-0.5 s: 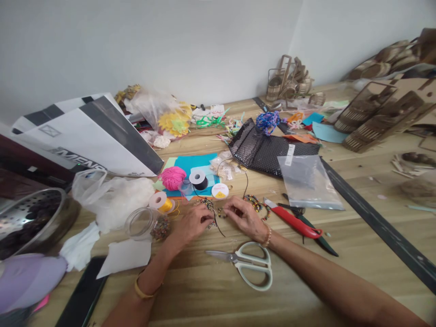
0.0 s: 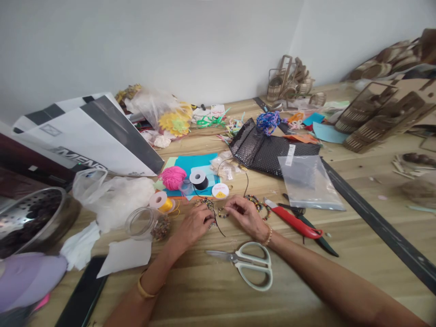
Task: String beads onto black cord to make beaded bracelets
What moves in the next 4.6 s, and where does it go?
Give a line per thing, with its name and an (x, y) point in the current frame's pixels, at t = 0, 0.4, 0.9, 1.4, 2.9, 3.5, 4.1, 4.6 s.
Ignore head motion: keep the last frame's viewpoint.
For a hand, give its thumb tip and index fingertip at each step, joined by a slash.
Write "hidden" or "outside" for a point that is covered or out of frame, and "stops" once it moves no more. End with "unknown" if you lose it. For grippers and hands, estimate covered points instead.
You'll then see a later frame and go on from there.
left hand: (212, 218)/(213, 223) (215, 212)/(215, 212) (217, 214)/(217, 212) (219, 216)/(218, 213) (217, 211)/(220, 215) (215, 211)/(218, 211) (209, 212)/(211, 213) (212, 211)/(214, 213)

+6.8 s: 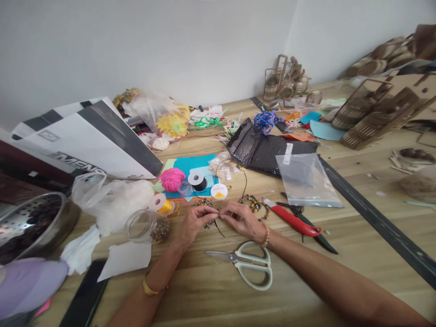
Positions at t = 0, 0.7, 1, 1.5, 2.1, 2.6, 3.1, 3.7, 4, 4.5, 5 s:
left hand: (218, 216)/(218, 215) (218, 215)/(218, 214) (218, 215)/(218, 215) (215, 212)/(217, 214) (217, 213)/(218, 216) (207, 207)/(210, 208) (205, 208)/(208, 209) (212, 223)/(214, 225) (212, 222)/(214, 226) (213, 222)/(215, 226) (216, 216)/(218, 215)
right hand: (220, 216)/(220, 219) (220, 217)/(219, 215) (220, 217)/(220, 216) (223, 210)/(222, 210) (221, 217)/(221, 218) (228, 207)/(226, 210) (227, 214)/(226, 217) stops

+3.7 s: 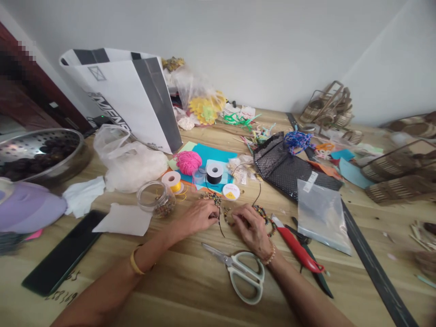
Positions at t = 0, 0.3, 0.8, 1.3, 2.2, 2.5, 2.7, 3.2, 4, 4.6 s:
left hand: (216, 218)/(218, 221) (216, 217)/(216, 221) (217, 217)/(217, 221) (225, 213)/(226, 213) (225, 213)/(226, 212) (225, 213)/(226, 211) (225, 214)/(226, 212) (226, 214)/(227, 212) (227, 216)/(227, 214) (230, 221)/(225, 217)

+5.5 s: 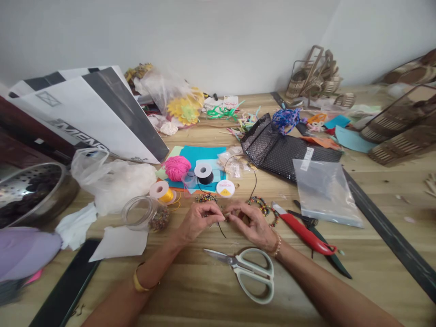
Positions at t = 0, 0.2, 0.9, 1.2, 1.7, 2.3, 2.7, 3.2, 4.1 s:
left hand: (225, 218)/(222, 221) (226, 218)/(223, 221) (214, 216)/(215, 219) (212, 218)/(214, 224) (217, 215)/(219, 217) (221, 215)/(220, 214) stops
right hand: (229, 217)/(225, 214) (226, 221)/(225, 219) (230, 214)/(229, 217) (230, 213)/(230, 217) (229, 214)/(229, 219) (227, 218)/(227, 222) stops

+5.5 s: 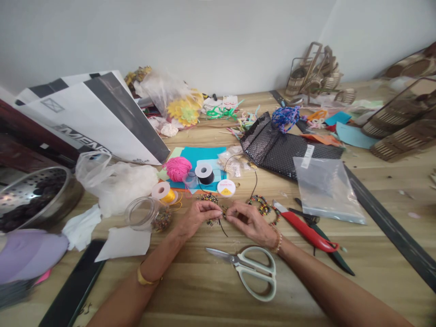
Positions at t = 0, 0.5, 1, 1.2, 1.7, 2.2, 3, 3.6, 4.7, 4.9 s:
left hand: (222, 214)/(222, 213) (224, 217)/(224, 216) (226, 222)/(225, 218) (226, 221)/(225, 218) (223, 214)/(223, 215) (225, 214)/(225, 215) (212, 215)/(214, 219) (214, 214)/(215, 219) (222, 215)/(221, 212) (223, 215)/(221, 213)

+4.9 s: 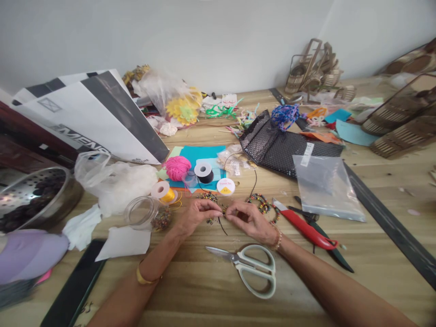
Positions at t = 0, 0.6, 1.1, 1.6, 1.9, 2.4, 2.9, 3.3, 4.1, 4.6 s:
left hand: (222, 214)/(221, 212) (225, 218)/(224, 217) (223, 210)/(222, 214) (226, 212)/(227, 211) (226, 219)/(229, 217) (226, 217)/(230, 213) (226, 216)/(232, 219) (223, 218)/(233, 210) (215, 208)/(223, 206) (213, 207)/(224, 205)
right hand: (227, 216)/(227, 220) (227, 217)/(227, 222) (229, 212)/(227, 211) (228, 210)/(228, 212) (234, 205)/(233, 207) (231, 207)/(231, 211) (229, 208)/(230, 212) (234, 203)/(235, 207) (236, 202)/(237, 207) (239, 202)/(237, 206)

